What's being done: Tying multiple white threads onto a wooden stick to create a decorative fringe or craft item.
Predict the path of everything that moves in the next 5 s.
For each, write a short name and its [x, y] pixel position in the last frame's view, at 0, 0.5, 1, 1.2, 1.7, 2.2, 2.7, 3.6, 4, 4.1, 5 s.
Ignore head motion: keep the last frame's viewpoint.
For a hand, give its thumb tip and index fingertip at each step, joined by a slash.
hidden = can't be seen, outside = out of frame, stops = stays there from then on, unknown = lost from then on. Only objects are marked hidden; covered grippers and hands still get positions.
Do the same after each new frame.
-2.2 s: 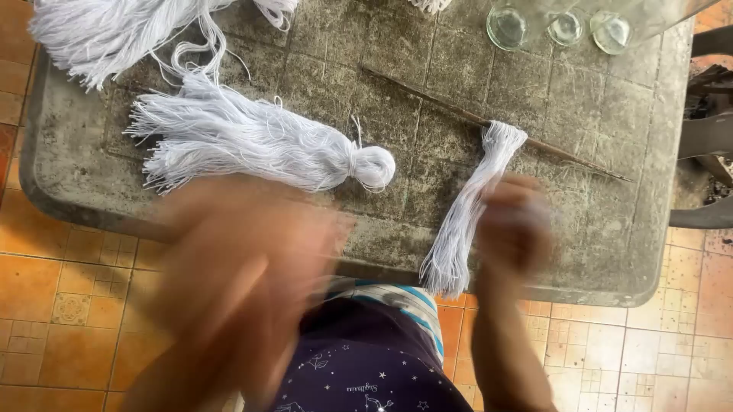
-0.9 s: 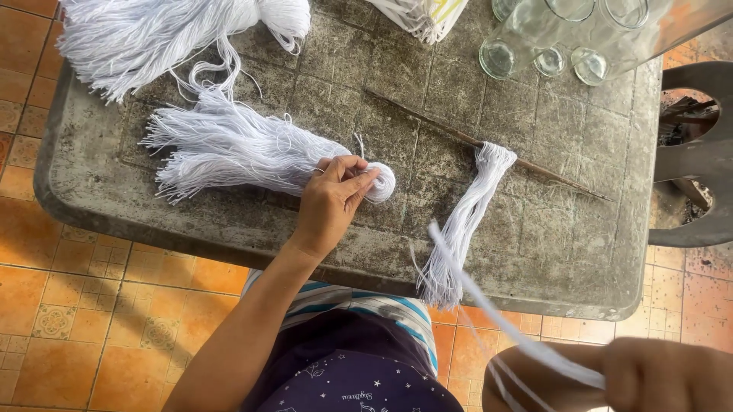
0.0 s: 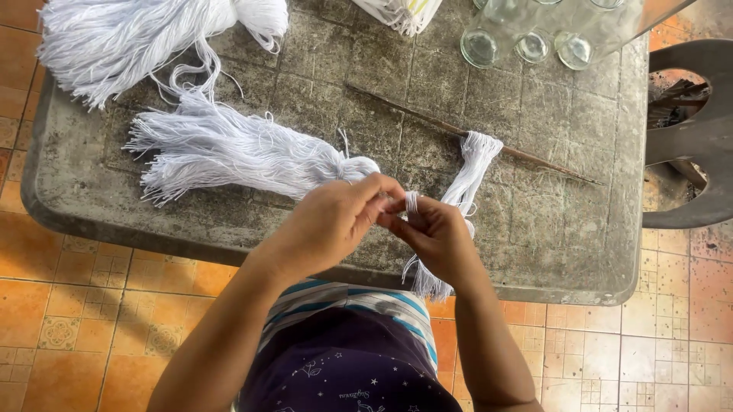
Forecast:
small bunch of looped white threads: [412, 204] [404, 217] [418, 203] [428, 198] [420, 213] [407, 215] [477, 200] [476, 178] [427, 181] [395, 187] [425, 205]
single white thread: [385, 203] [374, 197] [389, 224] [390, 228] [382, 212] [393, 227] [417, 198] [372, 188] [365, 222] [358, 222] [337, 260]
left hand: [377, 200]/[395, 190] [380, 202]/[386, 211] [385, 228]/[388, 233] [381, 227]/[389, 227] [390, 235]/[374, 183] [394, 248]/[381, 167] [346, 227]/[359, 179] [293, 171]/[289, 165] [356, 191]/[357, 185] [365, 195]/[364, 190] [382, 220]/[378, 203]
right hand: [380, 219]/[383, 211] [377, 227]/[379, 224] [399, 207]/[387, 207] [410, 201]/[398, 201] [396, 220]/[384, 216] [394, 229]/[380, 231] [539, 167]/[534, 165] [455, 184]/[451, 191] [391, 206]/[397, 170] [369, 209]/[389, 200] [397, 216]/[401, 214]

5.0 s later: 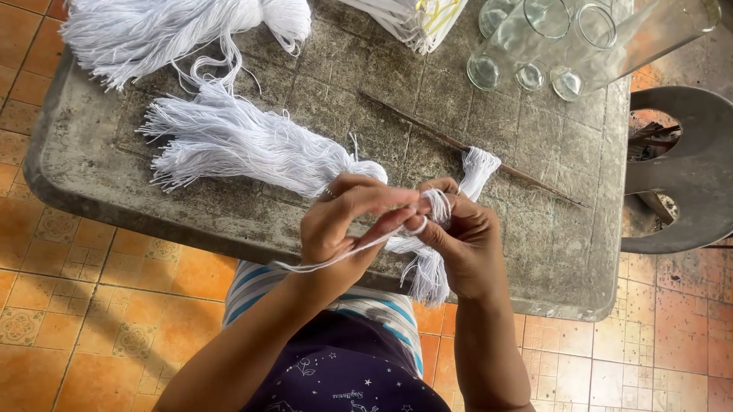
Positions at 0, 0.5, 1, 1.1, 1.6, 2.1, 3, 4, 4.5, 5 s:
small bunch of looped white threads: [438, 206] [442, 197] [436, 197] [436, 194] [420, 196] [424, 203] [419, 200] [420, 203] [411, 198] [416, 248]
single white thread: [355, 251] [421, 205] [419, 204] [418, 197] [397, 191] [396, 196] [398, 216] [410, 213] [398, 195] hidden
left hand: [404, 213]/[406, 195] [413, 201]/[413, 199] [418, 206]/[420, 202] [412, 204]/[416, 200] [390, 191]/[388, 193] [370, 172]/[371, 174] [396, 205]/[394, 211] [407, 197]/[407, 200] [409, 225]/[413, 221] [370, 219]/[367, 216]
right hand: [411, 214]/[414, 213] [410, 207]/[417, 202] [419, 205]/[418, 207] [420, 203]/[416, 205] [414, 201]/[406, 206] [409, 207]/[403, 213] [399, 217]/[401, 213] [417, 208]/[410, 224] [425, 185]/[395, 177] [404, 190]/[407, 186]

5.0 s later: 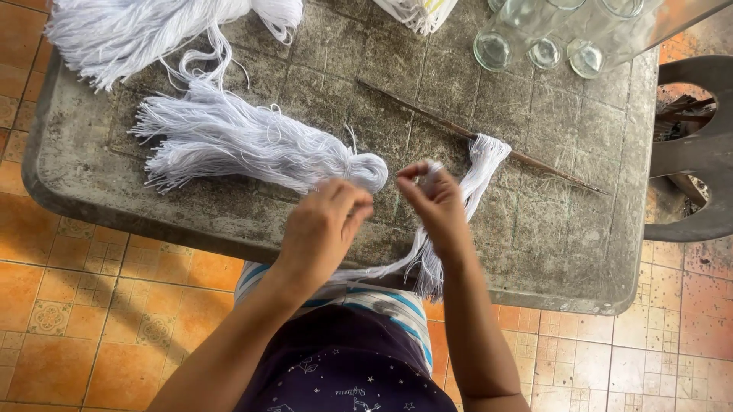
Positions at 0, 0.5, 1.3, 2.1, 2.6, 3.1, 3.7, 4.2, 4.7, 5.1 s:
small bunch of looped white threads: [419, 243] [391, 270] [426, 231] [522, 237] [428, 203] [411, 214] [418, 206] [429, 196] [447, 197] [415, 213]
single white thread: hidden hidden [403, 172] [505, 201] [397, 203] [393, 212] [396, 197] [390, 216] [390, 220] [400, 216]
left hand: [369, 214]/[367, 210] [370, 178]/[362, 177] [373, 175]/[386, 166] [420, 229]/[446, 209] [388, 204]/[410, 190] [383, 202]/[390, 219] [392, 215]/[395, 226] [380, 227]/[385, 227] [365, 215]/[374, 202] [395, 251]/[368, 144]
right hand: [406, 182]/[409, 177] [361, 177]/[367, 166] [429, 172]/[431, 169] [550, 179]/[556, 183] [394, 227]/[397, 215] [382, 223]/[384, 224] [400, 205]/[387, 200] [412, 193]/[400, 187] [415, 201]/[410, 199] [395, 231]/[384, 225]

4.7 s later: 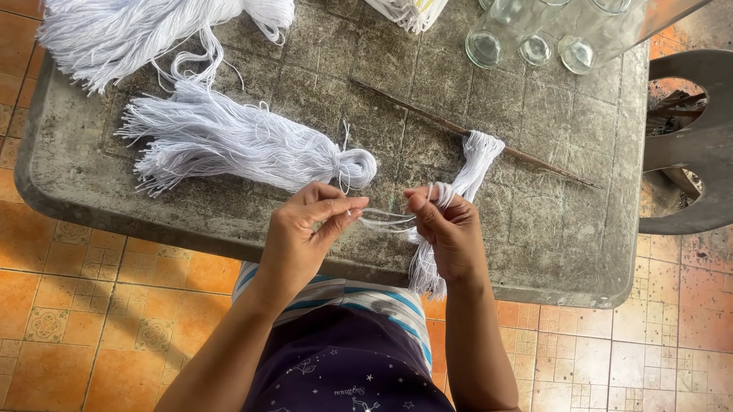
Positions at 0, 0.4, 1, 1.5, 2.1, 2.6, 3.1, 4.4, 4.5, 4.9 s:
small bunch of looped white threads: [442, 195] [411, 211] [399, 217] [393, 211] [492, 209] [489, 213] [485, 215] [417, 199] [417, 199] [405, 201]
single white thread: [386, 219] [396, 214] [384, 226] [374, 223] [395, 201] [390, 188] [392, 207] [372, 237] [374, 230] [386, 214]
left hand: [361, 215]/[370, 200] [391, 249]/[363, 144] [389, 259]/[382, 159] [386, 259]/[384, 164] [332, 205]/[343, 213] [299, 183]/[295, 180] [332, 194]/[340, 188] [379, 219]/[378, 210] [375, 216]/[376, 208] [382, 213]/[382, 210]
right hand: [411, 200]/[406, 197] [391, 229]/[380, 223] [381, 244]/[368, 238] [375, 240]/[371, 245] [531, 165]/[522, 168] [518, 174]/[515, 177] [510, 177]/[510, 173] [373, 214]/[378, 198] [376, 210]/[381, 205] [379, 227]/[391, 233]

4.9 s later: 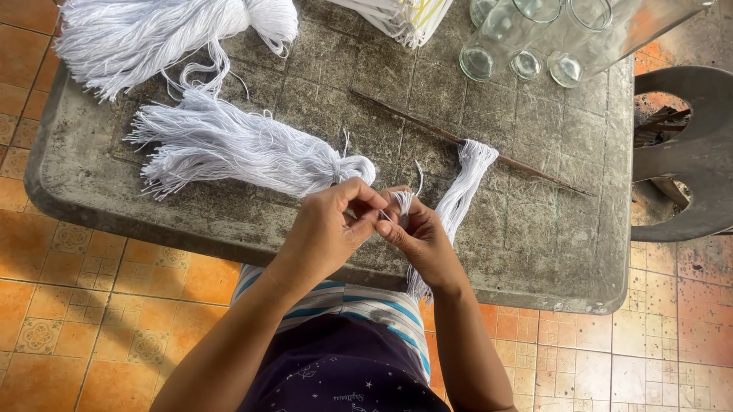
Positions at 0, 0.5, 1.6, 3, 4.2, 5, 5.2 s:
small bunch of looped white threads: [403, 204] [401, 222] [462, 196] [437, 187] [441, 196] [418, 221] [427, 226]
single white thread: [385, 215] [383, 213] [340, 242] [403, 193] [416, 189] hidden hidden
left hand: [382, 213]/[382, 210] [384, 191]/[390, 181] [405, 224]/[396, 226] [397, 195]/[401, 195] [396, 192]/[392, 197] [400, 226]/[419, 215] [384, 228]/[395, 234]
right hand: [379, 228]/[390, 234] [432, 189]/[401, 202] [409, 216]/[411, 207] [410, 198]/[407, 204] [398, 207]/[400, 201] [395, 234]/[395, 229] [458, 237]/[457, 237]

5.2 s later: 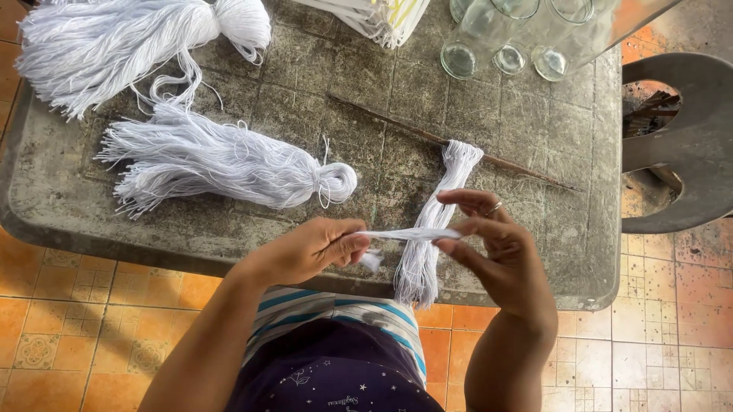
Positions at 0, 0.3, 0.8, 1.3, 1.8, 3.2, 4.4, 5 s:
thin wooden stick: [454, 145] [454, 145] [450, 143] [394, 190] [461, 206] [483, 164] stops
white thread fringe: [433, 217] [433, 217] [441, 223] [447, 243] [461, 250] [469, 234] stops
small bunch of looped white threads: [407, 235] [390, 270] [526, 300] [562, 274] [518, 236] hidden hidden hidden
left hand: [364, 237]/[377, 242] [378, 148]/[396, 122] [440, 147]/[438, 147] [370, 188]/[356, 175] [447, 207]/[431, 190] [348, 157]/[374, 149] [328, 187]/[330, 176] [303, 198]/[328, 192]
right hand: [437, 246]/[436, 246] [435, 346]/[421, 350] [578, 254]/[565, 260] [586, 243]/[604, 238] [484, 238]/[515, 215] [408, 236]/[415, 240] unknown

